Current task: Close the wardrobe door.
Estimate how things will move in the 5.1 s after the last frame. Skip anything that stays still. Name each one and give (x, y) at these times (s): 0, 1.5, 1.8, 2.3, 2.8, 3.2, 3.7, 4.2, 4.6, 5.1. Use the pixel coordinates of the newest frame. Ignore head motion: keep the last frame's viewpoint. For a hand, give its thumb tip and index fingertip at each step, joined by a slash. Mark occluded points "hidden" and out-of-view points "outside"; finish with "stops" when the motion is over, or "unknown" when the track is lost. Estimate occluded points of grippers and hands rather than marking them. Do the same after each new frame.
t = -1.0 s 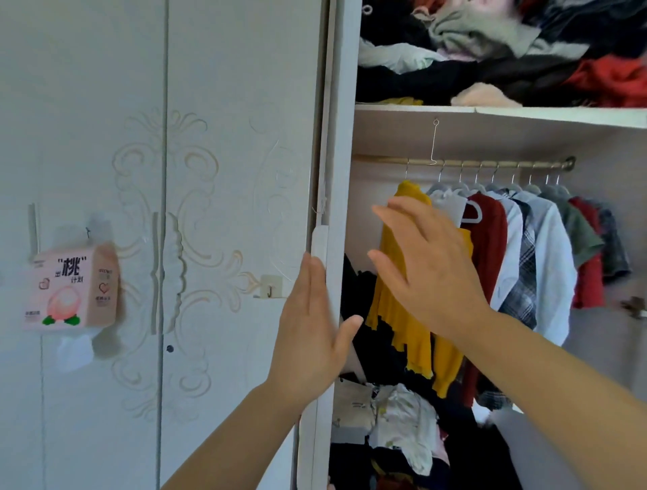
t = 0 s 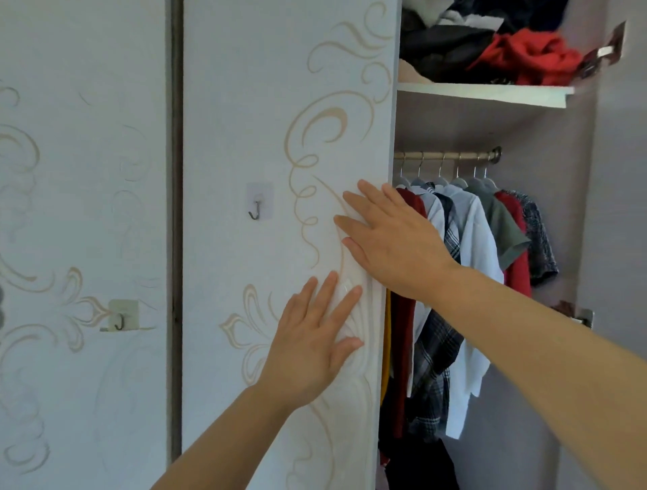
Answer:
glossy white wardrobe door with gold swirls: (286, 242) (274, 243) (341, 230) (341, 230) (341, 230) (341, 230) (341, 230) (288, 223) (297, 229) (279, 248)
glossy white wardrobe door with gold swirls: (619, 242) (619, 242) (619, 242) (619, 242) outside outside (521, 246) (491, 252) (490, 255) (490, 268)
left hand: (358, 332)/(354, 285) (361, 308)/(361, 280) (478, 317)/(477, 289) outside outside outside (499, 238)/(507, 213) (398, 239)/(409, 220) (389, 244)/(395, 226) (389, 251)/(395, 225)
right hand: (348, 235)/(349, 216) (384, 269)/(389, 245) (507, 288)/(516, 262) outside outside outside (489, 315)/(516, 270) (401, 287)/(417, 265) (394, 277)/(407, 258) (395, 288)/(403, 260)

